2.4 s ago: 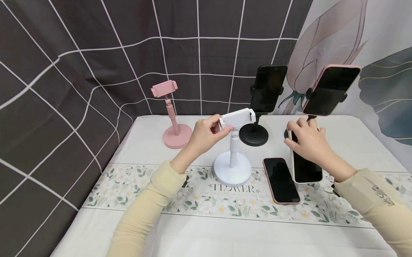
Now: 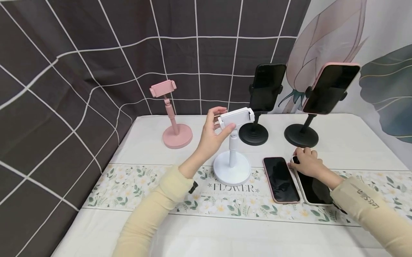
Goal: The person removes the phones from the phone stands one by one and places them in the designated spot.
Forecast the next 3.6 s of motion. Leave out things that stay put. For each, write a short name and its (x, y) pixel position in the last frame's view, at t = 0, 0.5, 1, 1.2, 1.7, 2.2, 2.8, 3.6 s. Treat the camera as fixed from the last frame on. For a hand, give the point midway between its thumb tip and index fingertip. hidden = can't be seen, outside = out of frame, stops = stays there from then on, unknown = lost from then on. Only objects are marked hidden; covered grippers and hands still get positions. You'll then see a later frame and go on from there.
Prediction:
white phone stand: (233, 144) (233, 144) (233, 144) (233, 144) (226, 135) (219, 103) (207, 106) (205, 109)
left hand: (233, 117) (241, 115) (242, 114) (241, 115) (232, 101) (219, 69) (206, 76) (206, 79)
right hand: (297, 161) (296, 161) (297, 161) (298, 159) (289, 160) (271, 168) (266, 171) (259, 166)

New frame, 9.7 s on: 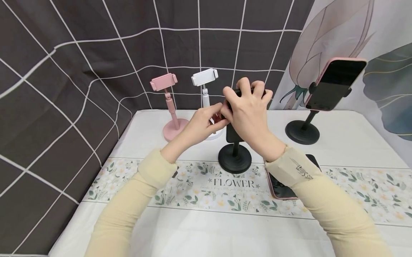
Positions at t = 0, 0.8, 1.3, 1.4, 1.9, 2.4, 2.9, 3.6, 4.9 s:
black phone: (239, 115) (241, 118) (241, 119) (240, 119) (240, 120) (239, 120) (238, 125) (242, 135) (329, 154)
right hand: (233, 94) (234, 99) (235, 103) (234, 104) (234, 104) (234, 104) (232, 107) (239, 118) (316, 131)

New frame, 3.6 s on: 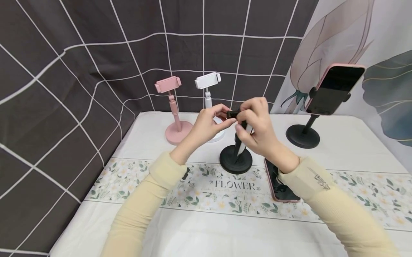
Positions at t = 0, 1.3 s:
black phone: (245, 136) (329, 157)
right hand: (242, 119) (316, 134)

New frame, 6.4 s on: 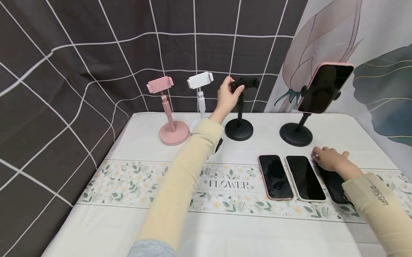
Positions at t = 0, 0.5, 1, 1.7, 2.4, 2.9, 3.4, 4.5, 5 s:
phone in pink case: (325, 88) (325, 88) (325, 88) (325, 88) (325, 88) (325, 88) (325, 87) (325, 86) (315, 84)
left hand: (243, 85) (245, 88) (241, 89) (229, 103) (234, 111) (241, 113) (299, 93) (313, 86) (302, 84)

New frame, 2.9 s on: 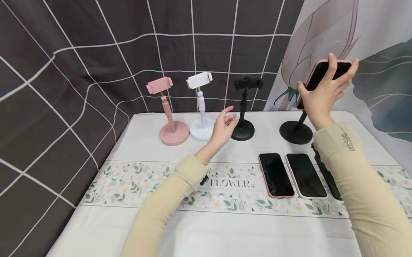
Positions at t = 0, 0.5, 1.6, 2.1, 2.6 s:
black phone stand: (302, 119) (302, 119) (303, 118) (294, 118) (274, 124)
phone in pink case: (323, 84) (323, 84) (323, 84) (313, 82) (295, 81)
left hand: (240, 112) (297, 91) (311, 84) (301, 82) (277, 84)
right hand: (320, 65) (340, 61) (347, 75) (335, 72) (315, 73)

